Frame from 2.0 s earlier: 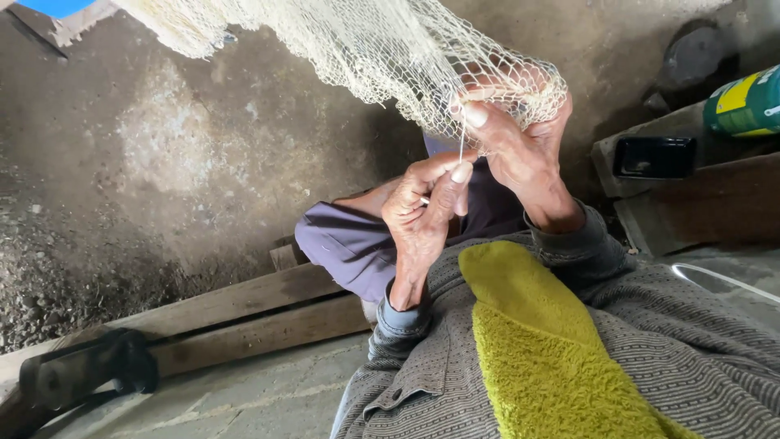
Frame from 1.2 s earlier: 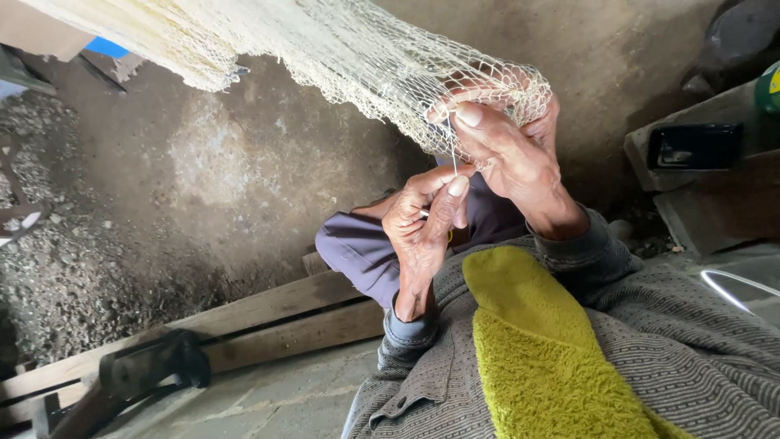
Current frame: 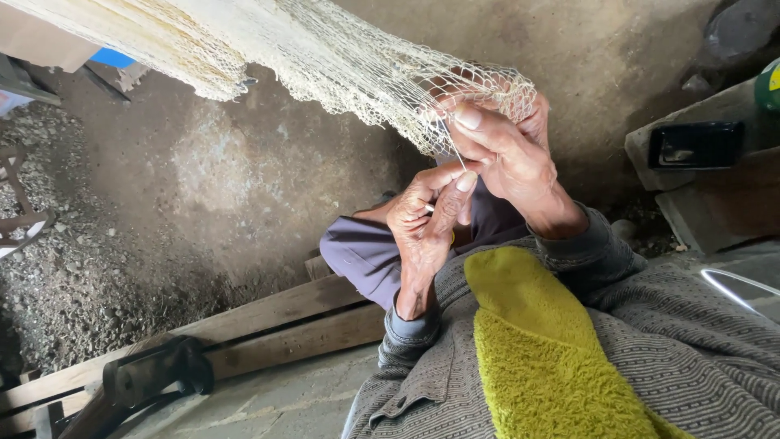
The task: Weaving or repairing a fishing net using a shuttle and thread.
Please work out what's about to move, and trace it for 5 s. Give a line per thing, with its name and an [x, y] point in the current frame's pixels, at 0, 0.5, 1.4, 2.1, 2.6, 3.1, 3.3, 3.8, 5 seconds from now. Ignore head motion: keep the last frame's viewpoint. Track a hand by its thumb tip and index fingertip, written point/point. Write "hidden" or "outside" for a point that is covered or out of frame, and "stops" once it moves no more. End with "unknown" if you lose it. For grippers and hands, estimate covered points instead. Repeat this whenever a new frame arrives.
white fishing net: [347, 63] [360, 66] [371, 74] [357, 78] [352, 70] [350, 69] [353, 70] [351, 63] [345, 60]
wooden netting shuttle with thread: [429, 209] [430, 204] [425, 205] [412, 227] [415, 228] [388, 219] [400, 217] [428, 215] [341, 161]
left hand: [468, 184]/[469, 167] [468, 181]/[469, 164] [465, 184]/[468, 169] [455, 201]/[455, 182] [463, 204]/[456, 187] [432, 200]/[429, 160] [360, 208]/[376, 203] [435, 214]/[444, 184] [388, 157]/[388, 127]
right hand: [465, 112]/[476, 132] [460, 122]/[466, 109] [476, 132]/[523, 94] [454, 117]/[493, 144] [430, 138]/[438, 114] [440, 124]/[446, 111] [450, 125]/[455, 113] [455, 118]/[447, 115] [457, 109]/[443, 96]

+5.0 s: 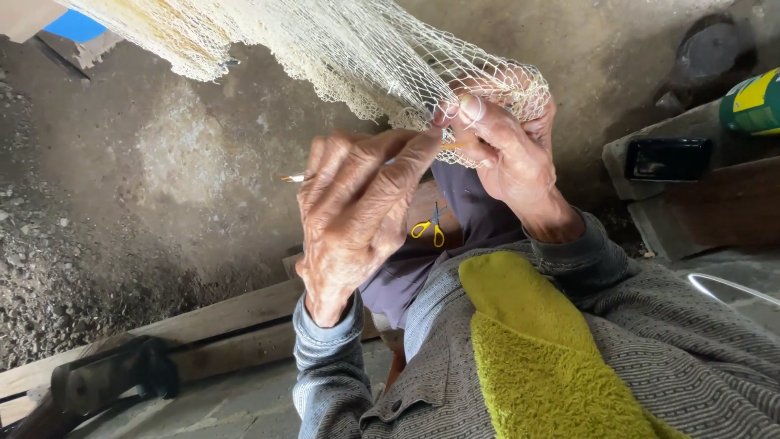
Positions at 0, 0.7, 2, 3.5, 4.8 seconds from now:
wooden netting shuttle with thread: [372, 162] [366, 168] [410, 137] [426, 128] [460, 126]
left hand: [420, 160]/[429, 129] [411, 168]/[413, 133] [404, 147]/[419, 122] [406, 144]/[416, 121] [451, 141]/[445, 100]
right hand: [479, 113]/[468, 99] [475, 107]/[442, 124] [463, 130]/[476, 95] [469, 113]/[463, 137] [445, 131]/[445, 129]

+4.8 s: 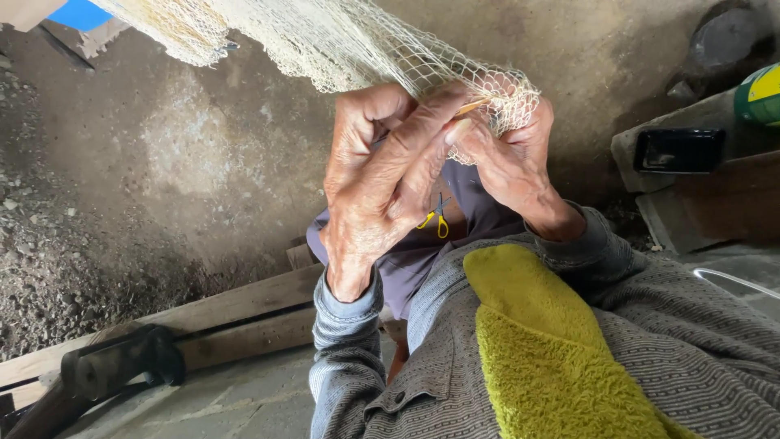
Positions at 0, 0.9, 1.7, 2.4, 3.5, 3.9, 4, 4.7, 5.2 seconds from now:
white fishing net: [353, 46] [351, 61] [367, 60] [366, 56] [377, 57] [379, 56] stops
wooden netting shuttle with thread: [461, 111] [397, 223] [390, 188] [410, 189] [443, 208] [433, 213] [430, 214] [397, 225] [398, 227]
left hand: [451, 127]/[445, 83] [385, 268]/[382, 307] [329, 165]/[339, 154] [370, 160]/[385, 152] [412, 171]/[427, 170] [402, 189]/[415, 183] [398, 184]/[394, 172] [353, 197]/[370, 199] [360, 196]/[376, 201]
right hand: [446, 118]/[446, 116] [428, 120]/[425, 115] [492, 136]/[466, 110] [466, 113]/[470, 91] [450, 122]/[461, 105] [446, 122]/[462, 107] [445, 123]/[453, 116] [452, 123]/[457, 111] [453, 116]/[466, 113]

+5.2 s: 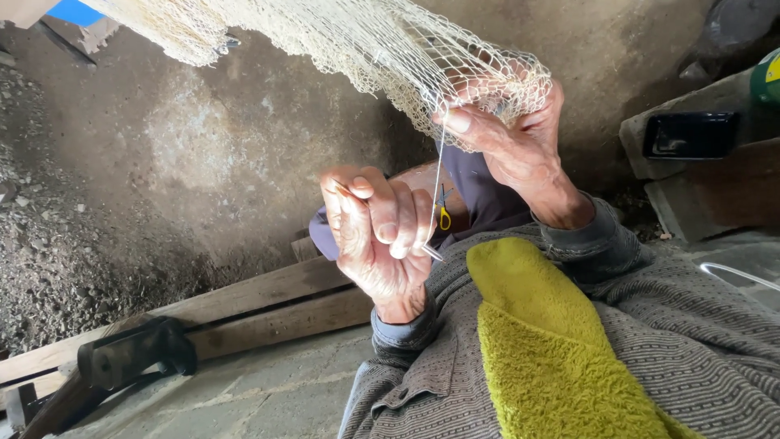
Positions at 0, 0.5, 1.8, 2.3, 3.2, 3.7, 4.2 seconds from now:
white fishing net: [372, 51] [371, 50] [373, 51] [379, 52] [375, 43] [370, 39] [355, 74]
wooden netting shuttle with thread: [388, 226] [385, 223] [381, 242] [409, 204] [408, 197] [416, 175] [409, 202]
left hand: [348, 194]/[365, 200] [343, 196]/[358, 198] [333, 225]/[354, 230] [436, 179]/[446, 158] [380, 146]/[418, 143] [361, 124]/[416, 122] [353, 162]/[359, 155]
right hand: [447, 108]/[460, 105] [464, 127]/[496, 76] [464, 133]/[514, 92] [472, 127]/[525, 91] [470, 101]/[476, 112] [478, 94]/[453, 96] [448, 87]/[440, 71]

